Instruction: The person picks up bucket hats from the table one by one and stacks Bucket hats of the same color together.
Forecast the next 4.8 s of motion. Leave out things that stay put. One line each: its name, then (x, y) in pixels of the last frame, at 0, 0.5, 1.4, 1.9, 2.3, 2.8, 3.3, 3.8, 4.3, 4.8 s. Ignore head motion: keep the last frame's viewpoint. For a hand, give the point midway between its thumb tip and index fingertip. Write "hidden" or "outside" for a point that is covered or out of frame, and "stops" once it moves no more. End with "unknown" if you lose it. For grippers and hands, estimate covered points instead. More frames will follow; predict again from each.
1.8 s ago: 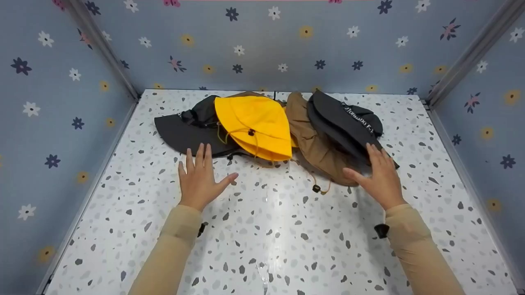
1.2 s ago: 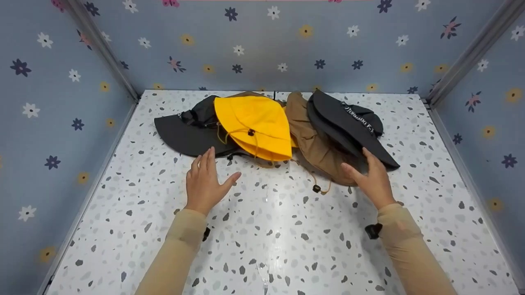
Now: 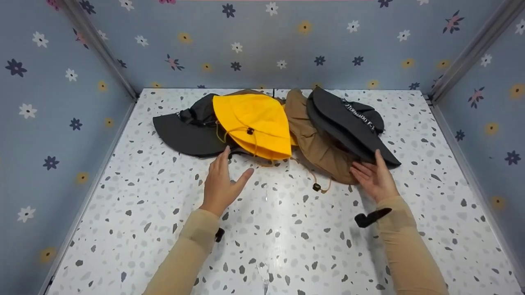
dark gray bucket hat with lettered band: (349, 123) (349, 122) (350, 121) (355, 122) (360, 121) (362, 119) (351, 112) (334, 115) (319, 119) (306, 126)
left hand: (235, 154) (240, 154) (245, 151) (248, 149) (249, 148) (249, 150) (252, 144) stops
right hand: (364, 153) (367, 146) (356, 144) (368, 149) (371, 145) (366, 137) (353, 132) (341, 135) (333, 141) (327, 145)

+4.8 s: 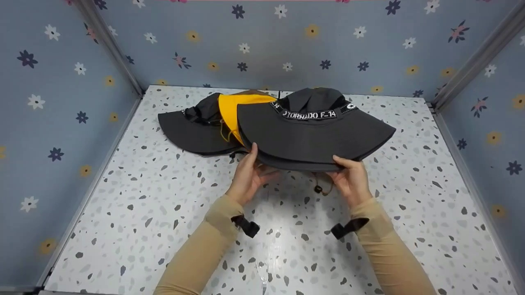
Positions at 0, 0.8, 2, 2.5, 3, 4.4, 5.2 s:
dark gray bucket hat with lettered band: (312, 127) (296, 136) (279, 166) (259, 175) (239, 189) (230, 196) (230, 196)
left hand: (256, 142) (244, 142) (210, 150) (191, 153) (163, 163) (162, 171) (164, 173)
right hand: (330, 148) (324, 153) (337, 146) (315, 159) (289, 174) (278, 182) (278, 183)

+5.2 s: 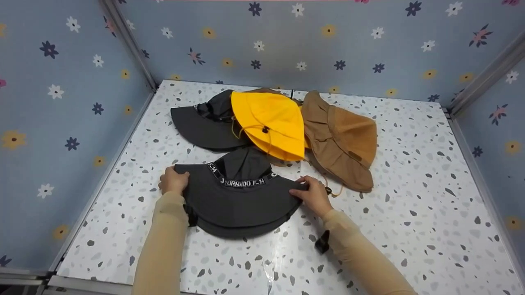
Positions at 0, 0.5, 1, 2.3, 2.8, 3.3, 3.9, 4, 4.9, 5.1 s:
brown bucket hat with mesh crown: (339, 138) (339, 138) (339, 138) (343, 138) (344, 137) (346, 135) (351, 137) (352, 137) (380, 135) (379, 135)
left hand: (174, 167) (175, 167) (176, 168) (211, 145) (221, 145) (227, 145) (239, 145) (239, 144) (264, 144) (270, 142)
right hand: (288, 183) (289, 183) (293, 180) (333, 163) (344, 158) (343, 150) (347, 154) (348, 153) (367, 142) (366, 144)

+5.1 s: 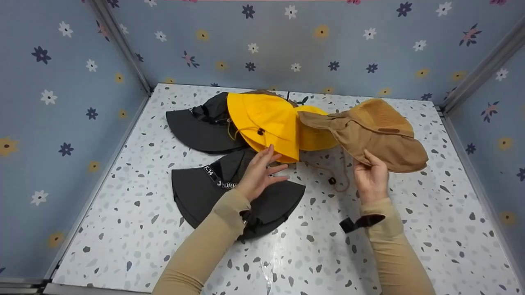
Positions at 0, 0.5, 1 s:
brown bucket hat with mesh crown: (373, 134) (368, 133) (356, 136)
left hand: (266, 144) (284, 127) (282, 120)
right hand: (361, 143) (357, 148) (352, 154)

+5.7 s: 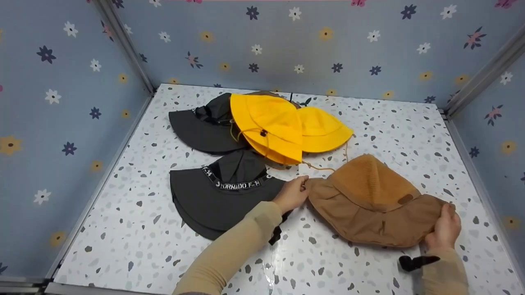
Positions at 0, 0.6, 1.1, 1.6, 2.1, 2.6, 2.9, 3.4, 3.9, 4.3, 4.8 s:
left hand: (303, 179) (299, 189) (300, 186) (300, 184) (294, 178) (278, 167) (262, 152) (229, 142) (218, 143) (213, 143) unknown
right hand: (439, 196) (429, 198) (430, 202) (425, 203) (423, 202) (416, 189) (411, 182) (403, 173) (388, 172) (382, 175) (371, 176)

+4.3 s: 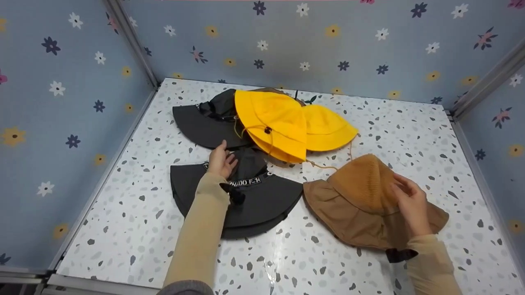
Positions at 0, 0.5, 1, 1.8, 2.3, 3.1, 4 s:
right hand: (387, 175) (375, 176) (372, 171) (283, 150) (272, 144) (282, 140) (266, 143)

